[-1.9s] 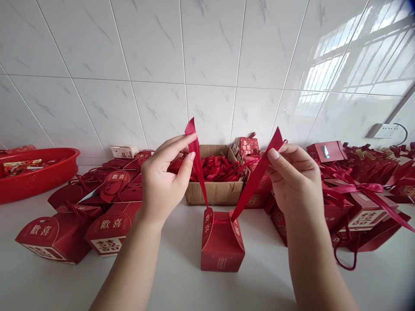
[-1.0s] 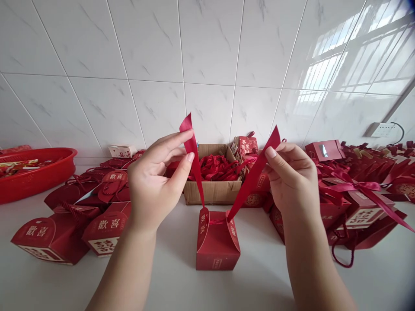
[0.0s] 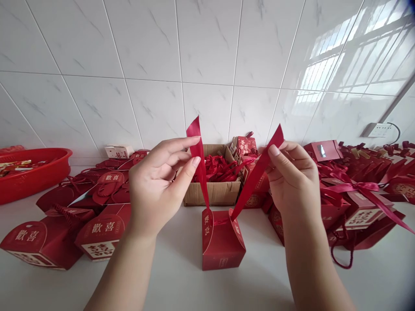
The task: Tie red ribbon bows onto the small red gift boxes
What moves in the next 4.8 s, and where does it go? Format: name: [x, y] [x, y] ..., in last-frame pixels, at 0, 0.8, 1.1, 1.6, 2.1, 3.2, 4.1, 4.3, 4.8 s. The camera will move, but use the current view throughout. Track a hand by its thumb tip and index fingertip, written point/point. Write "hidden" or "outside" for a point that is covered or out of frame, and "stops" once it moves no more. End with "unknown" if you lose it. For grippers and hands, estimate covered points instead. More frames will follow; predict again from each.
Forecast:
red satin ribbon: [222, 220] [228, 175] [232, 173] [226, 173] [224, 179] [224, 185] [228, 209] [226, 218] [227, 229]
left hand: [201, 161]/[197, 143] [223, 175]/[220, 154] [228, 174]/[221, 154] [228, 174]/[223, 173] [223, 181]/[227, 187] [223, 183]/[220, 195] [167, 205]/[167, 195] [156, 220]/[155, 211] [141, 236]/[142, 231]
right hand: [272, 149]/[276, 149] [245, 164]/[242, 164] [235, 172]/[233, 175] [230, 174]/[225, 177] [237, 181]/[231, 185] [233, 180]/[222, 178] [285, 207]/[276, 201] [298, 217]/[287, 213] [318, 236]/[313, 244]

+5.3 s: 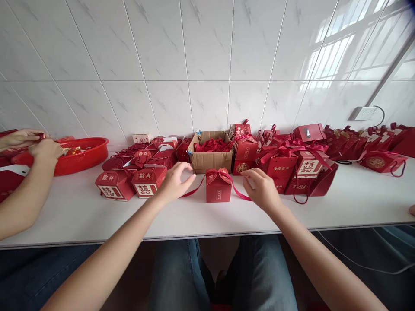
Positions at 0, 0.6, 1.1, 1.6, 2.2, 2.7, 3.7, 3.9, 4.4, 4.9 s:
red satin ribbon: [218, 174] [218, 174] [218, 177] [217, 177] [217, 181] [217, 181] [218, 181] [218, 182] [221, 180] [225, 177]
left hand: [194, 175]/[192, 171] [214, 177]/[209, 173] [215, 178]/[208, 182] [209, 173]/[201, 180] [208, 176]/[205, 185] [208, 176]/[205, 186] [207, 179]/[197, 188] [206, 179]/[195, 186] [206, 179]/[199, 179] [228, 169]/[226, 171]
right hand: [244, 178]/[240, 175] [225, 171]/[228, 176] [223, 173]/[232, 181] [226, 172]/[235, 180] [223, 177]/[222, 179] [224, 178]/[224, 182] [230, 174]/[238, 174] [228, 177]/[236, 186] [234, 176]/[232, 179] [226, 174]/[227, 172]

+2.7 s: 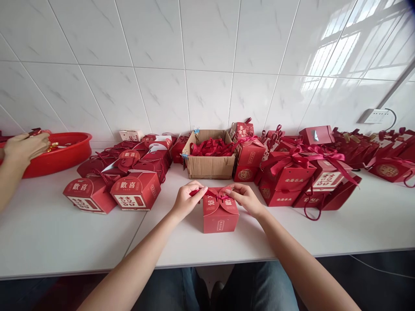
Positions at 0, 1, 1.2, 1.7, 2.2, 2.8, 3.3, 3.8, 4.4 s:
red satin ribbon: [218, 194] [220, 195] [219, 196] [223, 196] [229, 193] [226, 196] [215, 192] [222, 191] [221, 193]
left hand: [207, 188]/[203, 200] [205, 191]/[193, 202] [204, 191]/[191, 200] [204, 192]/[196, 192] [233, 183]/[231, 185] [212, 190]/[207, 199] [215, 186]/[209, 201] [221, 178]/[221, 181] [222, 195]/[217, 195]
right hand: [226, 191]/[226, 194] [234, 187]/[244, 186] [231, 190]/[241, 200] [242, 194]/[239, 196] [232, 191]/[232, 186] [227, 194]/[224, 198] [222, 197]/[216, 195] [222, 193]/[226, 205] [224, 193]/[224, 192]

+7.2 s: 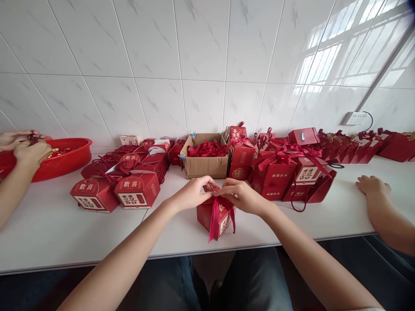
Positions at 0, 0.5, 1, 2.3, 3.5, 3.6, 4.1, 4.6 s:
left hand: [216, 192]/[216, 190] [213, 191]/[213, 194] [212, 196]/[212, 194] [218, 195]/[215, 200] [217, 197]/[217, 199] [218, 196]/[218, 198] [210, 199]/[216, 187] [216, 189]/[216, 188]
right hand: [223, 194]/[214, 198] [227, 200]/[212, 205] [226, 199]/[212, 204] [225, 203]/[212, 206] [225, 201]/[211, 206] [225, 201]/[211, 205] [225, 201]/[211, 205] [226, 197]/[212, 202]

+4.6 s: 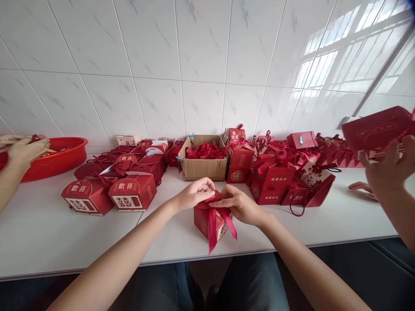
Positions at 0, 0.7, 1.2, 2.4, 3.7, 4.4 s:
left hand: [215, 193]/[214, 192] [220, 196]/[217, 200] [220, 201]/[215, 205] stops
right hand: [225, 201]/[210, 206] [222, 193]/[223, 190] [224, 193]/[227, 189] [229, 191]/[227, 192] [228, 189]/[234, 198] [229, 187]/[231, 195]

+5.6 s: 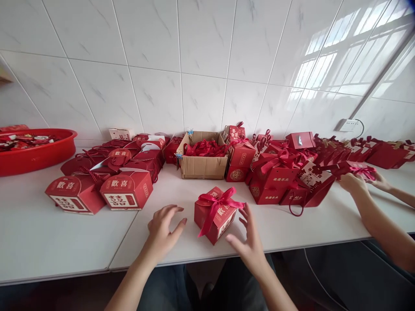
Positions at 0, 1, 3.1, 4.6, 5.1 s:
small red gift box: [215, 216] [355, 185] [308, 178] stops
red satin ribbon: [219, 202] [371, 176] [306, 165] stops
small red gift box: [126, 190] [126, 190] [212, 209] stops
left hand: [184, 217]/[184, 210] [182, 219]/[182, 213] [202, 232]/[202, 209] [201, 231]/[201, 212] [201, 231]/[201, 212]
right hand: [229, 229]/[245, 202] [336, 195]/[370, 190] [236, 241]/[236, 224] [225, 164]/[227, 147] unknown

